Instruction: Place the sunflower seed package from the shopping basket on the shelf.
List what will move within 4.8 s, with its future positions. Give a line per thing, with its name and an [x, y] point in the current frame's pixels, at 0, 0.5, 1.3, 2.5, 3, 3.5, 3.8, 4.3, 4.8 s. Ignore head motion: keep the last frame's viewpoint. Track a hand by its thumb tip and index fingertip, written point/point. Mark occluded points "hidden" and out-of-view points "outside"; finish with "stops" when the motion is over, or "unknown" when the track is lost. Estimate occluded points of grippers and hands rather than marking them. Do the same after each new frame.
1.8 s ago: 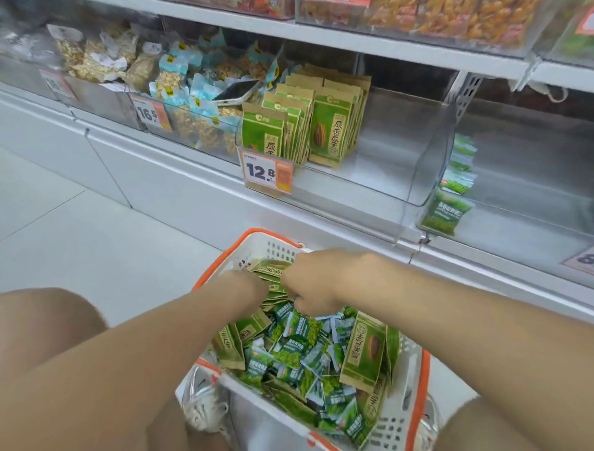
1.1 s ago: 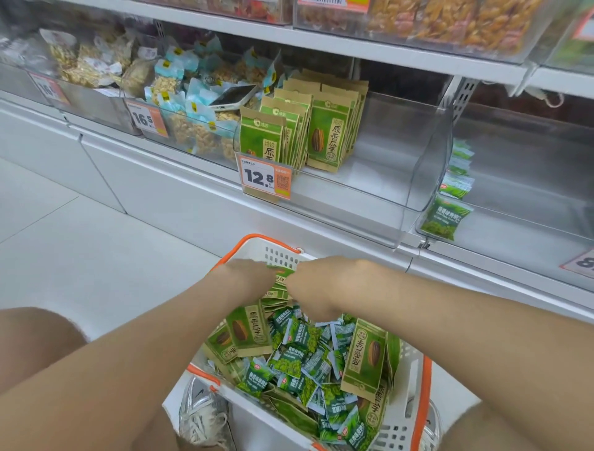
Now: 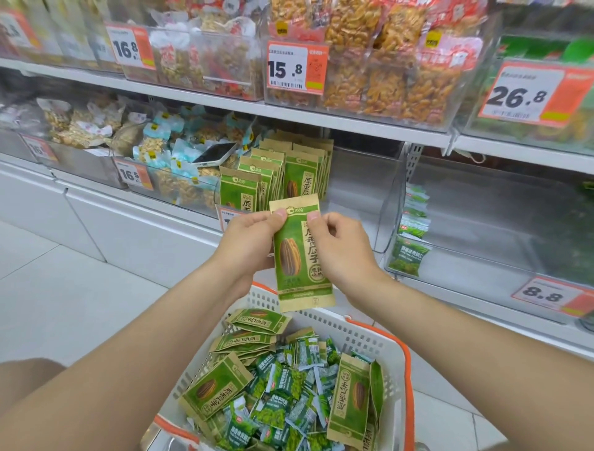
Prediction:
green and tan sunflower seed package: [301, 253] [303, 201] [297, 190] [296, 190] [296, 190] [296, 190] [296, 190] [296, 190] hidden
green and tan sunflower seed package: [215, 389] [215, 389] [215, 389] [215, 389] [215, 389] [238, 365] [281, 341] [280, 275] [303, 180]
left hand: [285, 211]/[296, 226] [305, 232]/[287, 208] [269, 211]/[257, 182] [265, 299]/[258, 300] [228, 346]/[234, 347] [248, 330]/[249, 336] [288, 285]/[288, 289] [281, 222]/[291, 238] [246, 195]/[243, 186]
right hand: [313, 209]/[310, 238] [325, 179]/[325, 196] [304, 183]/[313, 181] [290, 295]/[303, 294] [288, 335]/[291, 334] [291, 327]/[297, 332] [283, 307]/[309, 299] [292, 238]/[298, 245] [328, 156]/[335, 186]

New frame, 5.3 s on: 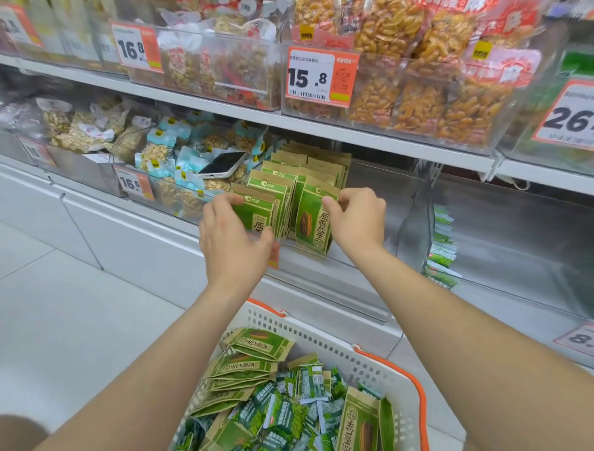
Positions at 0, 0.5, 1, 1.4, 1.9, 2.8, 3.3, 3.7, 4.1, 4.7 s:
green and tan sunflower seed package: [316, 216] [305, 211] [307, 213] [307, 213] [312, 217] stops
green and tan sunflower seed package: [261, 344] [261, 344] [261, 344] [261, 344] [261, 344] [279, 366] [290, 379] [323, 341] [306, 299] [317, 247]
left hand: [267, 228]/[240, 201] [263, 226]/[243, 204] [275, 232]/[265, 222] [279, 233]/[273, 231] [283, 320]/[268, 328] [270, 346]/[279, 342] [283, 328]/[296, 333] [318, 277]/[303, 282] [291, 241]/[309, 249] [334, 252]/[298, 236]
right hand: [330, 194]/[336, 217] [312, 207]/[335, 193] [327, 207]/[327, 224] [317, 216]/[331, 230] [291, 327]/[310, 333] [320, 366]/[330, 369] [316, 352]/[337, 355] [315, 320]/[317, 329] [318, 251]/[315, 265] [347, 216]/[338, 239]

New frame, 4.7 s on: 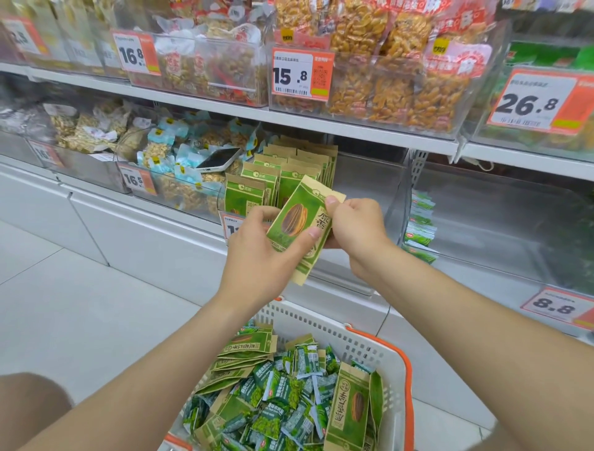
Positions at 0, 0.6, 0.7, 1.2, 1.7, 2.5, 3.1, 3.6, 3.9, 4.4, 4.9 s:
green and tan sunflower seed package: [303, 226] [309, 191] [300, 205] [289, 204] stops
green and tan sunflower seed package: [350, 407] [350, 407] [350, 407] [350, 407] [350, 407] [350, 407] [367, 403] [357, 389] [347, 352] [311, 257] [309, 224]
left hand: [315, 227]/[284, 216] [259, 232]/[267, 220] [258, 234]/[269, 220] [262, 227]/[271, 219] [268, 236]/[267, 233] [335, 403]/[325, 412] [360, 425]/[364, 404] [338, 355]/[340, 341] [336, 317]/[328, 288] [304, 206]/[305, 229] [297, 179]/[298, 206]
right hand: [329, 199]/[321, 219] [322, 174]/[330, 183] [310, 192]/[318, 200] [297, 189]/[312, 197] [310, 199]/[323, 192] [380, 363]/[394, 367] [379, 352]/[393, 354] [373, 352]/[379, 352] [325, 344]/[343, 326] [304, 224]/[305, 220] [305, 183]/[303, 197]

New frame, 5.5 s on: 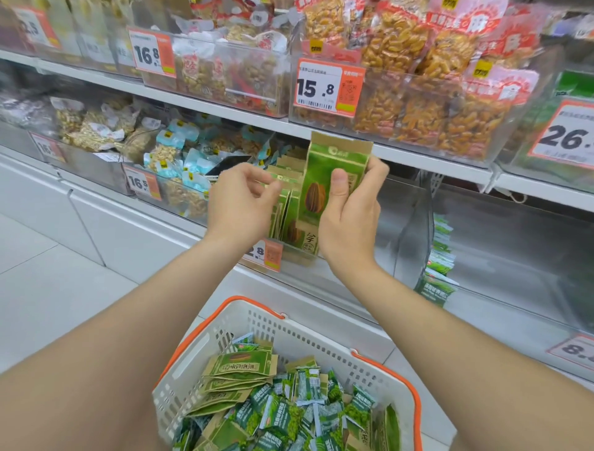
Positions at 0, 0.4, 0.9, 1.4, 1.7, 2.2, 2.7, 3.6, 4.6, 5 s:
green and tan sunflower seed package: [329, 184] [300, 227] [300, 227] [301, 235] stops
green and tan sunflower seed package: [391, 428] [391, 428] [391, 428] [391, 428] [391, 428] [391, 428] [378, 447] [367, 361] [312, 273] [340, 182]
left hand: [280, 182]/[273, 183] [271, 228]/[254, 187] [267, 222]/[261, 181] [306, 334]/[297, 322] [350, 412]/[339, 395] outside outside [328, 352]/[337, 347] [292, 223]/[309, 254] [263, 230]/[273, 214]
right hand: [341, 171]/[350, 162] [303, 218]/[317, 206] [300, 230]/[329, 205] [355, 358]/[348, 353] [385, 416]/[382, 400] [419, 408]/[424, 403] [426, 395]/[439, 402] [362, 371]/[361, 331] [321, 235]/[318, 235] [342, 184]/[357, 178]

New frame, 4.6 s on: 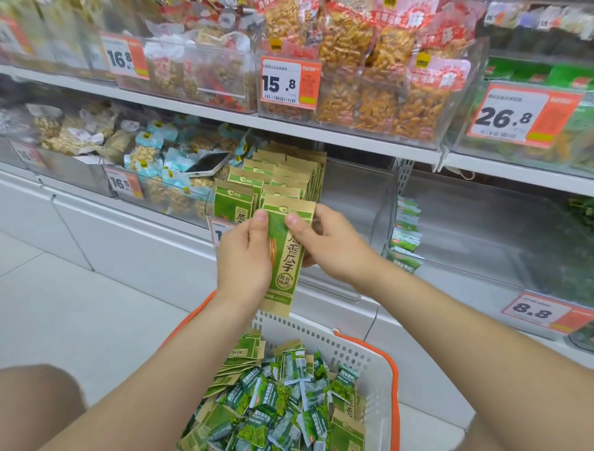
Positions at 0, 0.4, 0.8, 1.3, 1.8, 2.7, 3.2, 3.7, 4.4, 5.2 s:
green and tan sunflower seed package: [284, 253] [304, 168] [280, 227] [275, 218] [273, 217] [272, 220] [272, 220] [272, 220] [272, 220] hidden
green and tan sunflower seed package: [239, 347] [239, 347] [239, 347] [239, 347] [239, 347] [239, 347] [239, 347] [263, 340] [307, 329] [285, 219]
left hand: [259, 206]/[279, 236] [237, 217]/[246, 202] [247, 236]/[252, 219] [249, 232]/[251, 218] [250, 235]/[250, 220] [258, 301]/[254, 305] [236, 375]/[264, 360] [236, 344]/[250, 340] [274, 285]/[271, 289] [235, 219]/[256, 225]
right hand: [288, 216]/[287, 218] [304, 169]/[318, 164] [272, 230]/[284, 218] [264, 223]/[278, 214] [262, 216]/[300, 201] [277, 320]/[292, 317] [279, 331]/[287, 326] [287, 330]/[299, 328] [276, 320]/[297, 315] [294, 201]/[298, 207]

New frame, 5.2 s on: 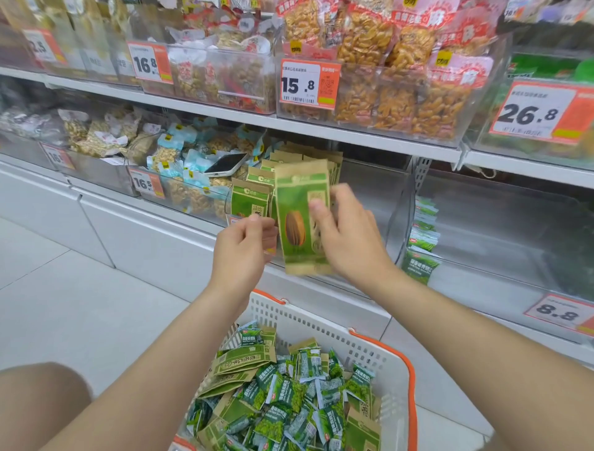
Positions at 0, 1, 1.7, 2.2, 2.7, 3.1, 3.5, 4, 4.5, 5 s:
green and tan sunflower seed package: [303, 218] [285, 223] stops
small green pea snack packet: hidden hidden hidden hidden hidden hidden hidden hidden [373, 327] [414, 260]
left hand: [255, 217]/[275, 223] [268, 249]/[270, 206] [266, 218]/[225, 188] [264, 220]/[226, 191] [262, 236]/[253, 225] [297, 344]/[303, 347] [262, 410]/[273, 398] [271, 391]/[282, 398] [373, 308]/[360, 324] [386, 251]/[395, 253]
right hand: [314, 199]/[317, 205] [291, 220]/[304, 233] [316, 217]/[316, 215] [314, 195]/[298, 213] [320, 220]/[325, 233] [344, 362]/[359, 371] [362, 392]/[368, 403] [350, 371]/[355, 381] [372, 340]/[386, 340] [410, 254]/[413, 266]

